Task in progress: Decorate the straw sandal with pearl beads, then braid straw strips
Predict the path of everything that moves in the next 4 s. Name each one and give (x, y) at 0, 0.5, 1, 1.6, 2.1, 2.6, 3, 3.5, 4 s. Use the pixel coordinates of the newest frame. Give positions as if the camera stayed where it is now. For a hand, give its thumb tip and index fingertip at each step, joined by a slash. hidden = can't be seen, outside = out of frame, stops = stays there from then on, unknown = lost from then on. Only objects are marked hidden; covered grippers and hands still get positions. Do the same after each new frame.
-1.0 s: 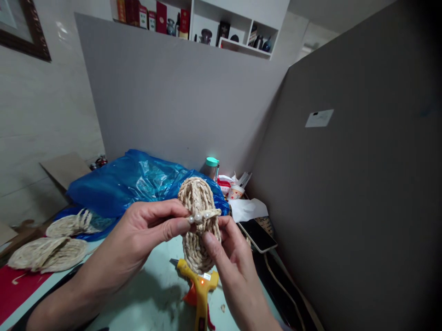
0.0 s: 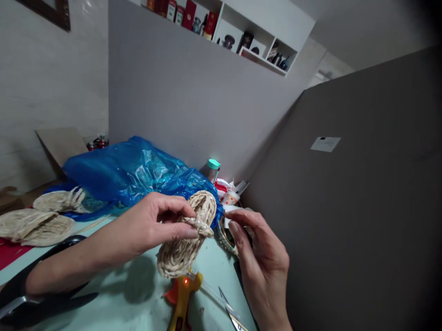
straw sandal with pearl beads: (186, 235) (188, 255) (186, 253) (130, 289) (32, 274) outside outside outside outside
left hand: (200, 232)/(196, 232) (205, 253)/(197, 263) (192, 255)/(192, 252) (103, 306)/(131, 269) outside outside/(11, 240) outside outside outside
right hand: (231, 228)/(226, 221) (212, 238)/(199, 235) (219, 228)/(212, 212) (156, 259)/(161, 271) (71, 244)/(89, 249) (41, 235)/(59, 240) outside (15, 288)/(13, 291) (81, 247)/(92, 223)

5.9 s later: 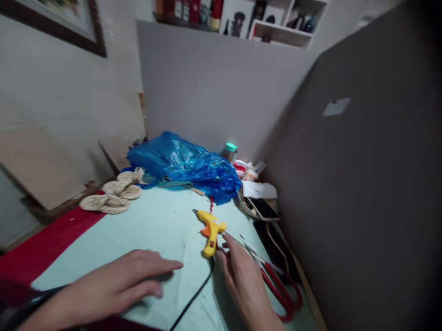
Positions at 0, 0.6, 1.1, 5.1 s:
left hand: (164, 289)/(181, 266) (177, 266)/(196, 248) (181, 263)/(198, 253) (187, 151)/(189, 152)
right hand: (222, 251)/(220, 236) (219, 257)/(209, 237) (217, 276)/(211, 243) unknown

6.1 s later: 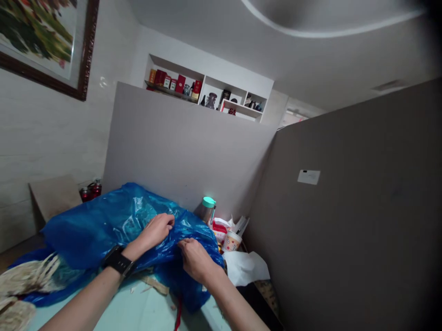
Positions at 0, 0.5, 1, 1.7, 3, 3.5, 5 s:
left hand: (175, 229)/(175, 222) (178, 222)/(175, 220) (172, 237)/(180, 218) (169, 213)/(176, 210) (181, 239)/(185, 225) (180, 241)/(181, 232) (180, 248)/(180, 238)
right hand: (186, 257)/(176, 254) (189, 250)/(187, 251) (197, 252)/(186, 225) (179, 249)/(182, 242) (196, 236)/(195, 241) (207, 239)/(199, 239) (201, 252)/(201, 256)

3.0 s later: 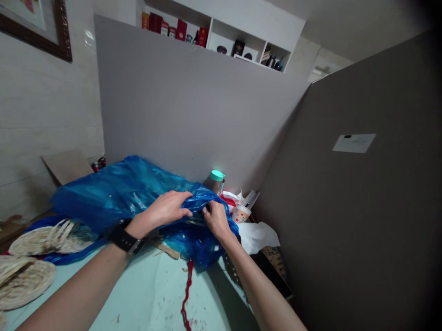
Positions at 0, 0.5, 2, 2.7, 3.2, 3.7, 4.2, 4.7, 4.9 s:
blue plastic bag: (138, 198) (139, 197) (137, 201) (135, 201) (142, 215) stops
wide dried corn husk: hidden hidden (201, 219) (229, 240) (166, 290) outside outside outside outside
left hand: (189, 210)/(193, 197) (189, 211)/(189, 203) (189, 218)/(189, 208) (192, 234)/(193, 221) (170, 286)/(182, 280) outside outside outside outside
right hand: (205, 207)/(204, 212) (217, 211)/(208, 210) (210, 223)/(211, 226) (267, 276)/(257, 277) outside outside outside outside outside

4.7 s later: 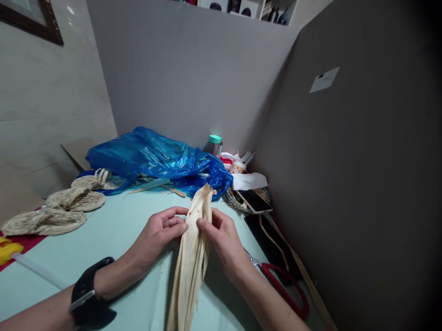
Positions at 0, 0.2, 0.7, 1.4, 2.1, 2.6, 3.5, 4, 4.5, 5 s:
wide dried corn husk: (191, 253) (190, 254) (190, 251) (186, 253) (172, 254) (161, 255) (158, 263) (159, 261) (182, 257) (185, 261)
narrow dried corn husk strip: hidden hidden hidden (203, 252) (230, 221) (275, 186) (269, 195) (297, 250) stops
left hand: (193, 222)/(194, 214) (191, 221)/(194, 221) (190, 218)/(192, 217) (192, 221)/(188, 226) unknown
right hand: (197, 218)/(194, 213) (199, 220)/(194, 216) (200, 217)/(194, 210) (202, 211)/(188, 217) (220, 190)/(214, 202) (250, 174)/(248, 176) (267, 206)/(269, 204) (184, 215)/(187, 222) (192, 223)/(192, 236) (196, 217)/(196, 235)

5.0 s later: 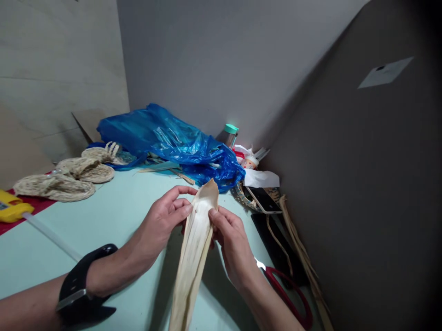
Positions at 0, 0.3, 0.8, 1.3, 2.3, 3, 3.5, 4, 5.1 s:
wide dried corn husk: (193, 250) (176, 260) (160, 267) (170, 255) (192, 265) (168, 266) (154, 284) (140, 294) (198, 236)
left hand: (196, 201)/(196, 192) (203, 207)/(196, 209) (213, 224)/(219, 209) (212, 227)/(219, 218) (215, 242)/(207, 241) (214, 223)/(209, 237) (208, 231)/(198, 239) (212, 223)/(208, 235) (202, 216)/(204, 210)
right hand: (209, 208)/(207, 225) (214, 207)/(209, 202) (234, 215)/(208, 208) (223, 214)/(208, 211) (227, 198)/(219, 196) (200, 215)/(193, 221) (205, 214)/(202, 215) (208, 207)/(214, 216) (205, 216)/(204, 218)

